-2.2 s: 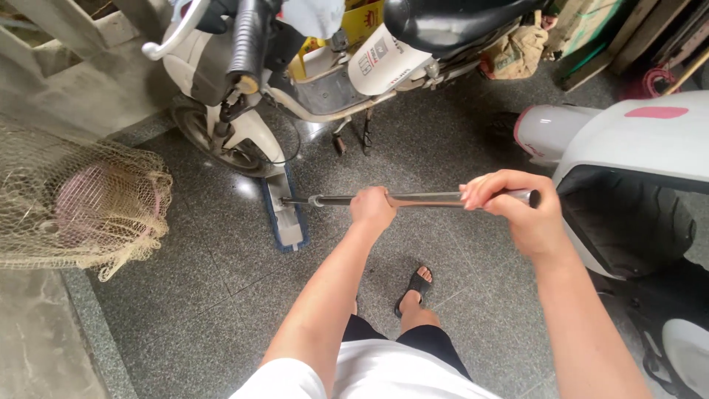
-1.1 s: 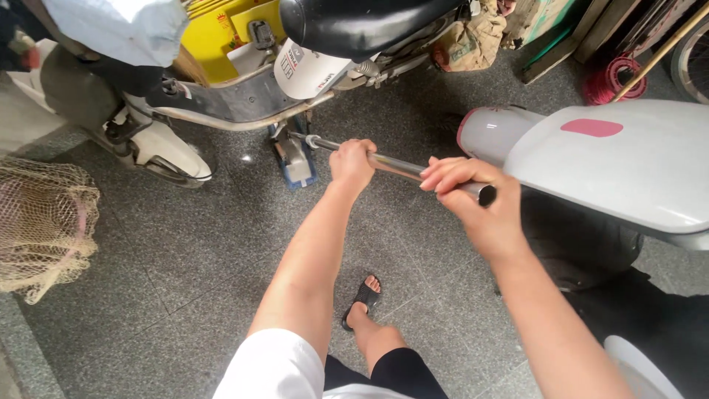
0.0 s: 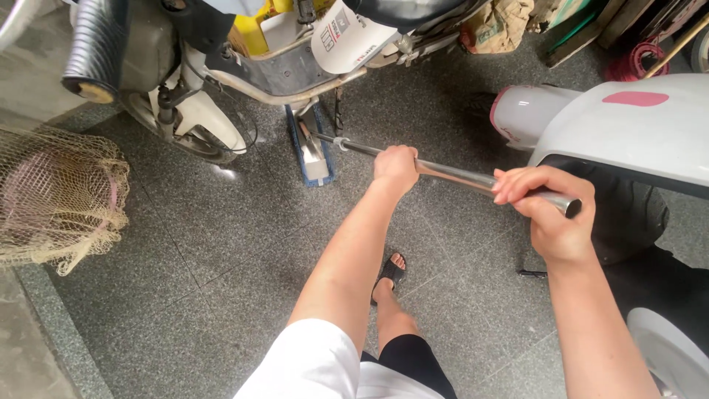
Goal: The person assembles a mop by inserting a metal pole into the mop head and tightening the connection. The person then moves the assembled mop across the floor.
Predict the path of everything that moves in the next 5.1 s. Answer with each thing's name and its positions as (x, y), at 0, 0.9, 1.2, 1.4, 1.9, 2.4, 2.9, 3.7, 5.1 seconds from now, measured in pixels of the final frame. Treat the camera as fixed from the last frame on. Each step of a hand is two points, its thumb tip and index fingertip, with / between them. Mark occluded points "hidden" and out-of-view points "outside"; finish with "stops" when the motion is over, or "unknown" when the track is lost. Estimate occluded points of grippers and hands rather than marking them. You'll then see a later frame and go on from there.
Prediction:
flat mop with metal pole and blue pad: (357, 147) (305, 157) (269, 134) (256, 144) (166, 260) (184, 274) (386, 217) (239, 264) (456, 330)
left hand: (414, 166)/(411, 167) (360, 178)/(358, 177) (323, 159)/(318, 160) (330, 158)/(321, 154) (254, 218)/(254, 229) (273, 233)/(271, 228) (456, 212)/(460, 208) (326, 226)/(322, 228) (514, 302)/(516, 307)
right hand: (521, 210)/(516, 202) (411, 217)/(411, 217) (340, 195)/(328, 199) (347, 176)/(334, 183) (246, 220)/(239, 208) (259, 263)/(253, 264) (605, 274)/(583, 270) (388, 211)/(367, 195) outside

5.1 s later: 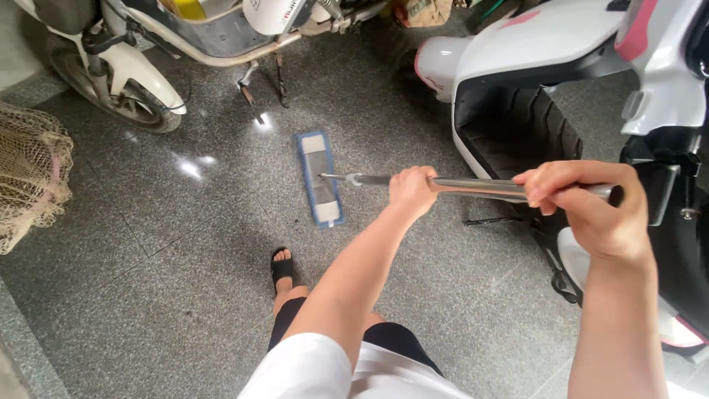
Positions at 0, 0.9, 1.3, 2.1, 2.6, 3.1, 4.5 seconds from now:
flat mop with metal pole and blue pad: (374, 180) (209, 274) (90, 381) (248, 291) (334, 228) (226, 287) (197, 278)
left hand: (432, 183)/(434, 189) (292, 233)/(299, 234) (184, 306)/(185, 303) (334, 245)/(335, 247) (411, 214)/(410, 222) (302, 243)/(305, 249) (273, 234)/(275, 219)
right hand: (556, 201)/(540, 200) (347, 220)/(329, 212) (159, 302)/(146, 296) (393, 284)/(375, 299) (502, 254)/(476, 252) (398, 210)/(374, 198) (304, 202)/(289, 197)

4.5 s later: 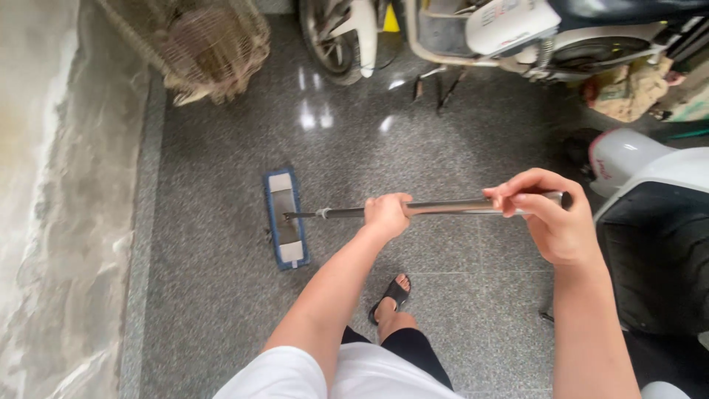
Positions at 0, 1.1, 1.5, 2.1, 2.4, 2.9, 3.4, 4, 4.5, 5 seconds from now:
flat mop with metal pole and blue pad: (346, 213) (363, 152) (213, 156) (226, 167) (342, 159) (476, 173) (447, 170) (274, 128) (201, 150) (305, 158)
left hand: (401, 214)/(407, 202) (413, 179)/(422, 177) (275, 169)/(280, 171) (285, 175)/(282, 169) (390, 169)/(386, 166) (509, 203)/(508, 199) (496, 205)/(497, 210) (330, 145)/(333, 150) (255, 172)/(257, 171) (362, 175)/(361, 173)
right hand: (517, 202)/(508, 192) (521, 187)/(518, 172) (302, 145)/(300, 141) (315, 150)/(307, 148) (464, 158)/(457, 154) (662, 228)/(639, 218) (647, 244)/(636, 224) (386, 123)/(381, 116) (280, 155)/(273, 155) (431, 151)/(425, 153)

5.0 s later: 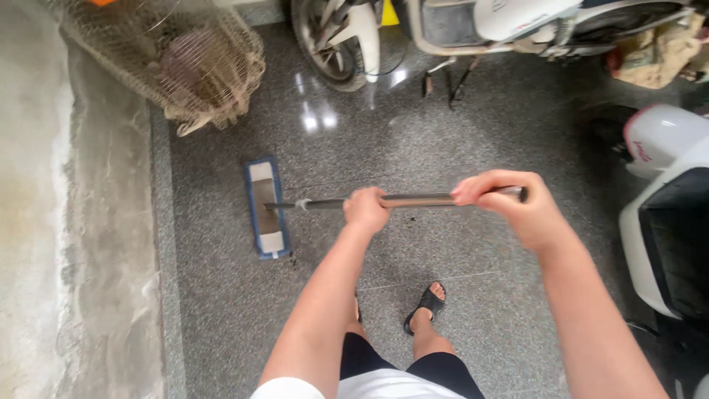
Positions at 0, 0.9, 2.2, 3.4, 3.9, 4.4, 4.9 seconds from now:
flat mop with metal pole and blue pad: (326, 204) (517, 215) (225, 290) (479, 326) (310, 349) outside outside
left hand: (385, 203)/(383, 199) (585, 237)/(583, 243) (288, 265)/(287, 265) (555, 322)/(550, 325) (394, 314)/(391, 309) (285, 366)/(286, 360) (374, 381)/(375, 373)
right hand: (476, 202)/(469, 204) outside (325, 278)/(318, 279) outside (519, 394)/(503, 380) outside outside

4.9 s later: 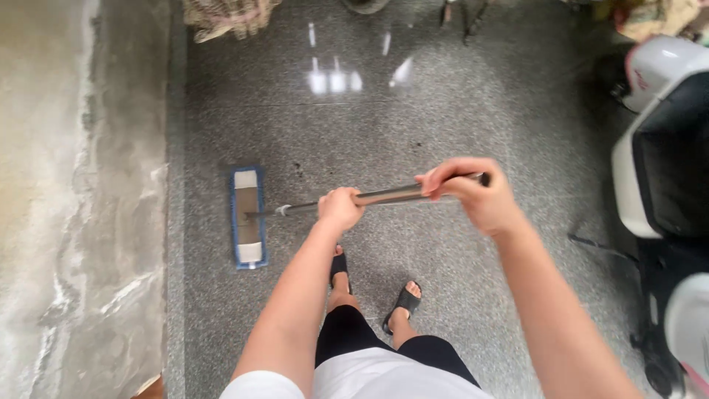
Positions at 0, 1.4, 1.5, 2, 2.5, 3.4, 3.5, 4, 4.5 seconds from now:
flat mop with metal pole and blue pad: (304, 207) (441, 212) (413, 215) (279, 260) (243, 282) (482, 246) (480, 245) (402, 252) (402, 238)
left hand: (359, 205)/(361, 205) (498, 230)/(495, 230) (474, 223)/(469, 224) (344, 237)/(343, 239) (303, 261)/(301, 264) (520, 249)/(517, 256) (523, 249)/(517, 256) (464, 250)/(462, 258) (449, 222)/(444, 223)
right hand: (440, 186)/(433, 187) (696, 264)/(689, 251) (647, 246)/(639, 235) (423, 236)/(412, 221) (354, 274)/(343, 269) (705, 320)/(661, 310) (706, 323)/(664, 308) (620, 307)/(607, 268) (582, 222)/(566, 183)

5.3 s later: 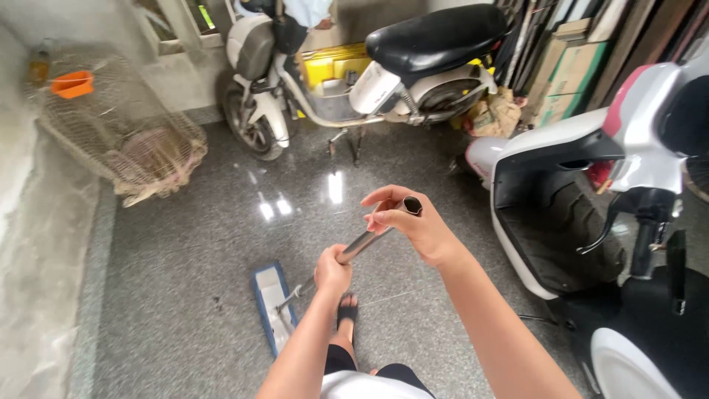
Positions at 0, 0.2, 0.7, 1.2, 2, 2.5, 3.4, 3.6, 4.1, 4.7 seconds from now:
flat mop with metal pole and blue pad: (312, 282) (331, 223) (416, 138) (437, 129) (449, 109) (452, 115) (449, 109) (445, 91) (443, 90) (445, 109)
left hand: (344, 262)/(349, 253) (371, 215)/(376, 213) (430, 165)/(428, 161) (443, 148)/(449, 154) (446, 132)/(447, 140) (453, 139)/(452, 147) (453, 131)/(449, 143) (444, 113)/(447, 123) (441, 114)/(439, 124) (451, 113)/(444, 119)
right hand: (375, 217)/(366, 201) (403, 168)/(397, 156) (452, 111)/(451, 113) (459, 128)/(454, 134) (466, 118)/(465, 122) (476, 127)/(466, 125) (486, 103)/(473, 99) (464, 92)/(460, 86) (461, 87)/(453, 85) (480, 83)/(468, 80)

